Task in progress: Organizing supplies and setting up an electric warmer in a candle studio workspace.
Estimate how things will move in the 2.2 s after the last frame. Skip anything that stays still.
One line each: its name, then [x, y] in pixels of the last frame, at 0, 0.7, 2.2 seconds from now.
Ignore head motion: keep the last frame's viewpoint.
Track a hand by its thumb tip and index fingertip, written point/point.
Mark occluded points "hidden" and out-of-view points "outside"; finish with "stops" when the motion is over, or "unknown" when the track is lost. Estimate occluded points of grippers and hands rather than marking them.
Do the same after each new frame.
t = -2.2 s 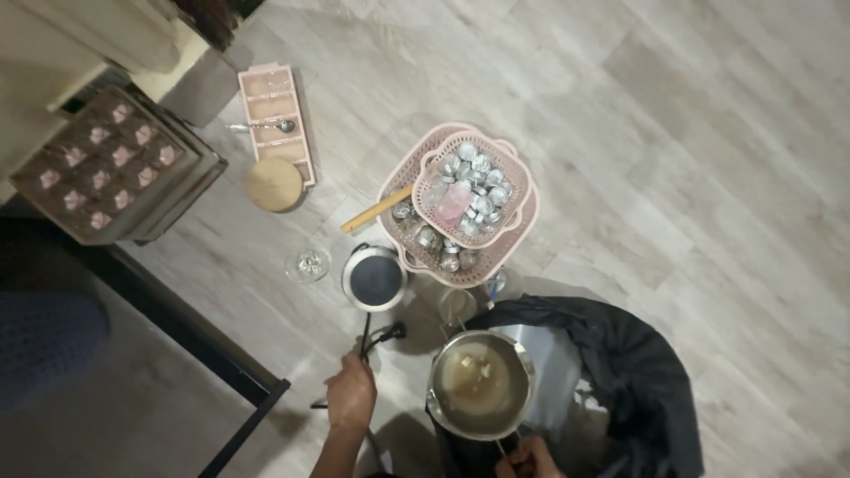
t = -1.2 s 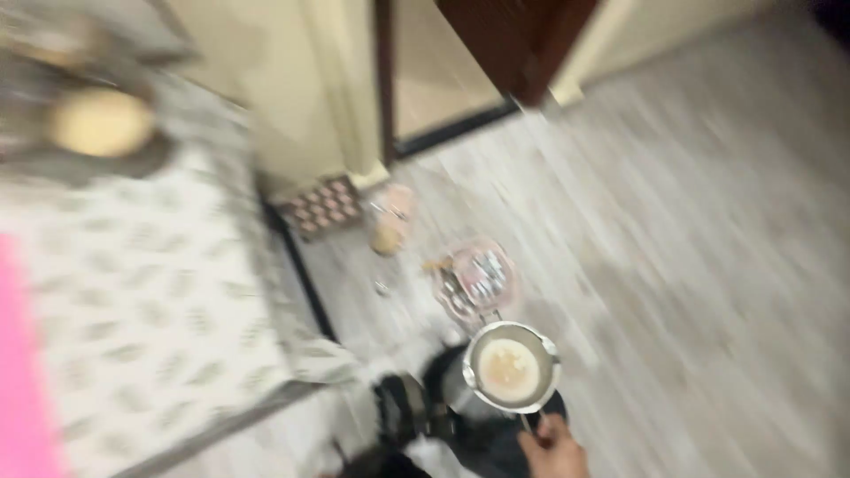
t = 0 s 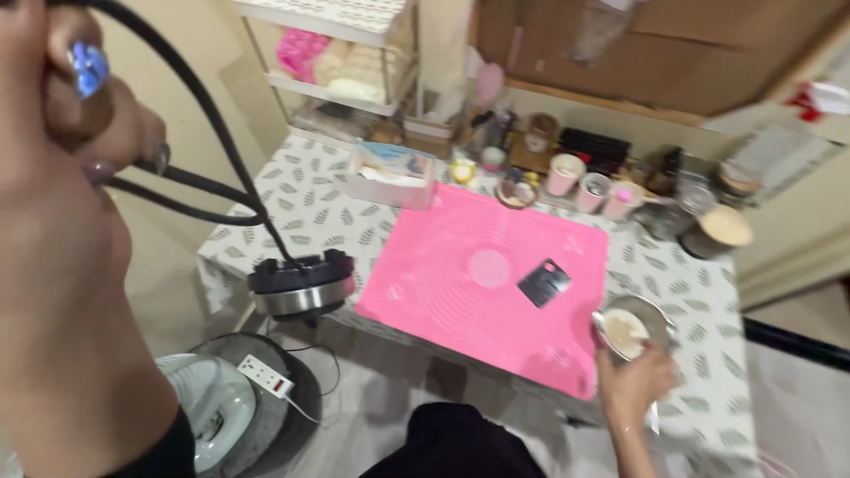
round electric warmer with black cord: [303, 287] [277, 184] [299, 179]
left hand: [35, 49]/[82, 121] outside/[91, 32] [196, 113]/[207, 132]
right hand: [593, 348]/[634, 338] [336, 236]/[338, 212] [305, 229]/[315, 194]

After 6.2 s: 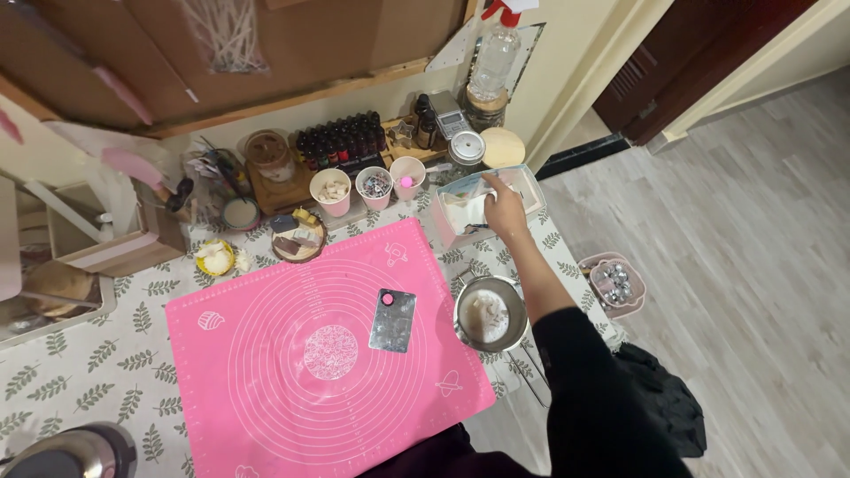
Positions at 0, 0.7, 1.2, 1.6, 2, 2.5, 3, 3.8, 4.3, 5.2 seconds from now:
round electric warmer with black cord: [73, 459] [73, 459] outside outside outside [56, 437] [64, 429] [82, 419] outside outside
right hand: [492, 196]/[486, 173] [270, 417]/[264, 398] outside/[100, 464] outside/[55, 463] outside/[28, 432] [89, 459]/[88, 376] [77, 456]/[84, 378] [81, 449]/[76, 370] outside unknown

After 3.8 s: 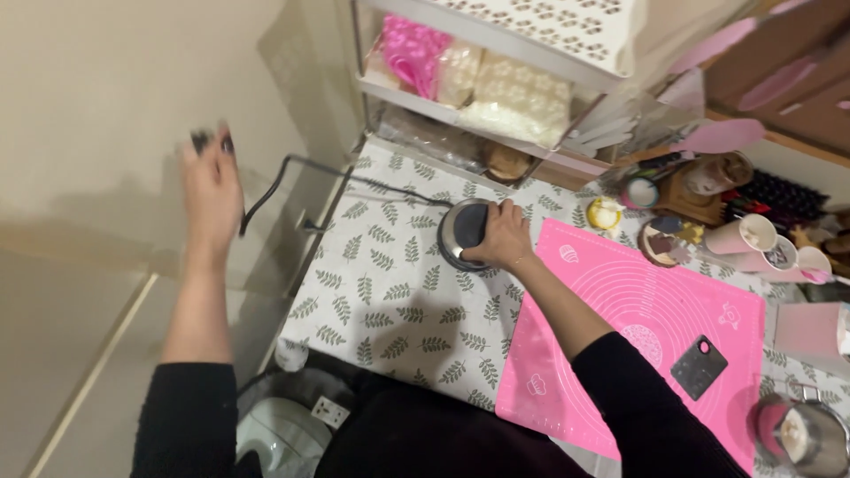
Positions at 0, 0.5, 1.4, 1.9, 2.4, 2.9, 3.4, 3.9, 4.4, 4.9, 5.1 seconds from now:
white power strip: [331, 412] [332, 425] [334, 442] [299, 402] [203, 210] [329, 283] [317, 314] [358, 285] [337, 293] [321, 293] [287, 287]
left hand: [226, 151]/[227, 129] [346, 273]/[349, 248] [359, 435]/[332, 462] [330, 391]/[297, 409] [185, 264]/[140, 227] [321, 317]/[305, 278] [288, 328]/[302, 293] [331, 281]/[353, 266] [293, 298]/[329, 271] [299, 315]/[299, 273] [292, 322]/[265, 300]
right hand: [466, 255]/[494, 204] [450, 154]/[400, 182] unknown

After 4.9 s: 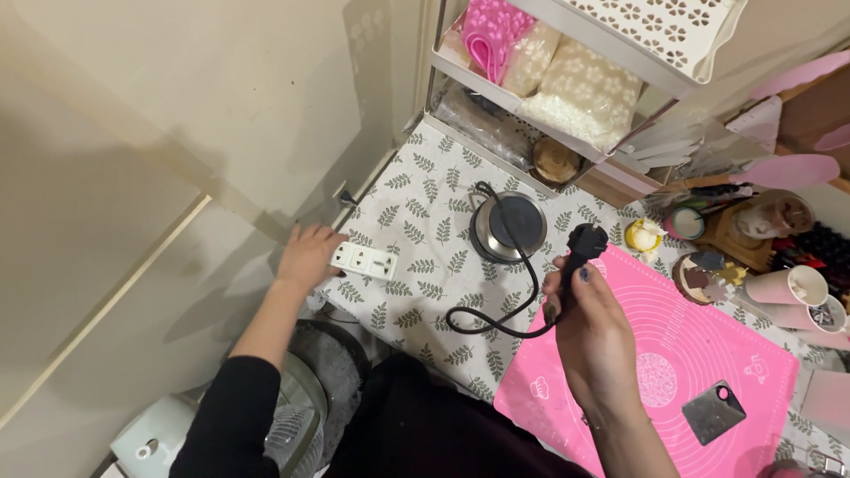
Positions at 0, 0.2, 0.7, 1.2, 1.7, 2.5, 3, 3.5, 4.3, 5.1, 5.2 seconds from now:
white power strip: [360, 259] [331, 246] [343, 253] [347, 254] [356, 249] [356, 249] [356, 249] [356, 249] hidden [351, 237] [351, 237]
left hand: [337, 273]/[345, 235] [329, 279]/[310, 253] [349, 284]/[320, 266] [354, 284]/[302, 247] [375, 292]/[369, 269] [362, 238]/[352, 225] [363, 231]/[351, 223] [363, 233]/[352, 224] [396, 236]/[376, 215] [355, 235]/[340, 220] [354, 254]/[329, 225]
right hand: [583, 278]/[563, 266] [585, 282]/[564, 269] [574, 290]/[546, 281] [533, 301]/[508, 295] [408, 321]/[404, 308] [488, 336]/[486, 329] [479, 338]/[479, 329] [477, 348]/[478, 336] [424, 305]/[423, 278] [387, 220]/[389, 205] [388, 211]/[387, 196]

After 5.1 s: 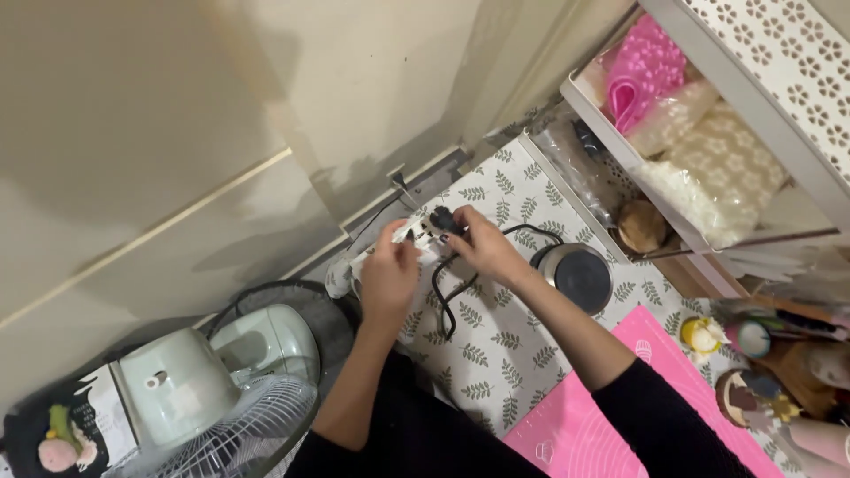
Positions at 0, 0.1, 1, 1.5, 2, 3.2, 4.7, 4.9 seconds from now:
white power strip: [409, 243] [408, 242] [396, 240] [380, 263] [382, 267] [392, 252] [414, 259] [425, 269]
left hand: [415, 244]/[404, 224] [407, 261]/[391, 225] [379, 275]/[374, 237] [371, 298]/[358, 258] [371, 304]/[364, 264] [379, 289]/[376, 248] [396, 284]/[374, 237] [453, 281]/[454, 258]
right hand: [449, 236]/[455, 220] [451, 225]/[454, 209] [443, 269]/[427, 254] [450, 11]/[460, 4] [391, 95]/[387, 69] [439, 242]/[427, 227] [575, 338]/[588, 332] [608, 311]/[593, 306]

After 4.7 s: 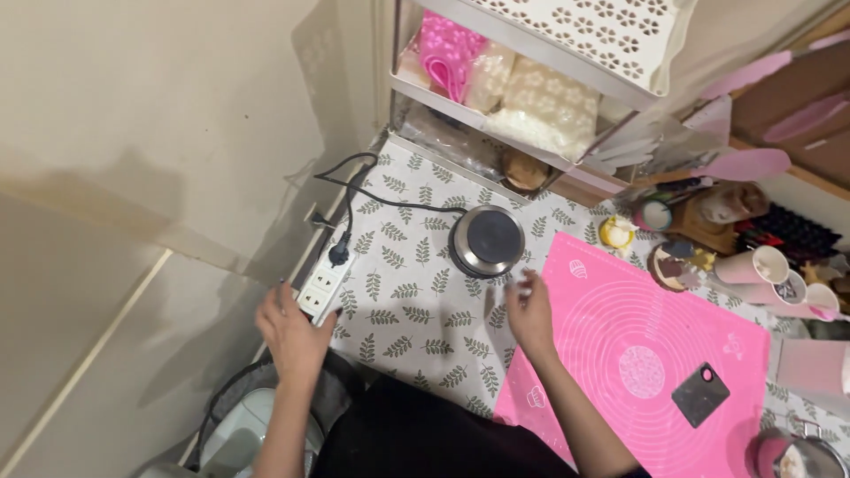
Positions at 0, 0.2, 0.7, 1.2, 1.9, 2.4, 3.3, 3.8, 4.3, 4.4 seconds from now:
round electric warmer with black cord: [486, 240] [486, 240] [475, 249] [443, 261] [440, 265] [432, 257] [424, 256] [403, 251] stops
white power strip: [321, 287] [330, 292] [330, 292] [330, 292] [317, 280] [313, 282] [285, 286] [265, 268] [254, 311] [258, 314]
left hand: [334, 314]/[291, 281] [385, 286]/[378, 266] [414, 233]/[433, 239] [383, 261]/[399, 258] [310, 318]/[288, 290] [317, 316]/[288, 289] [299, 316]/[271, 306] [270, 318]/[260, 301] [276, 371]/[258, 339] [281, 377]/[260, 342]
right hand: [514, 285]/[524, 275] [535, 248]/[525, 249] [513, 257]/[506, 242] [478, 261]/[472, 246] [479, 273]/[472, 254] [473, 265]/[463, 247] [438, 232]/[438, 217] [308, 192]/[299, 168] [259, 120]/[250, 111] [232, 98]/[225, 90]

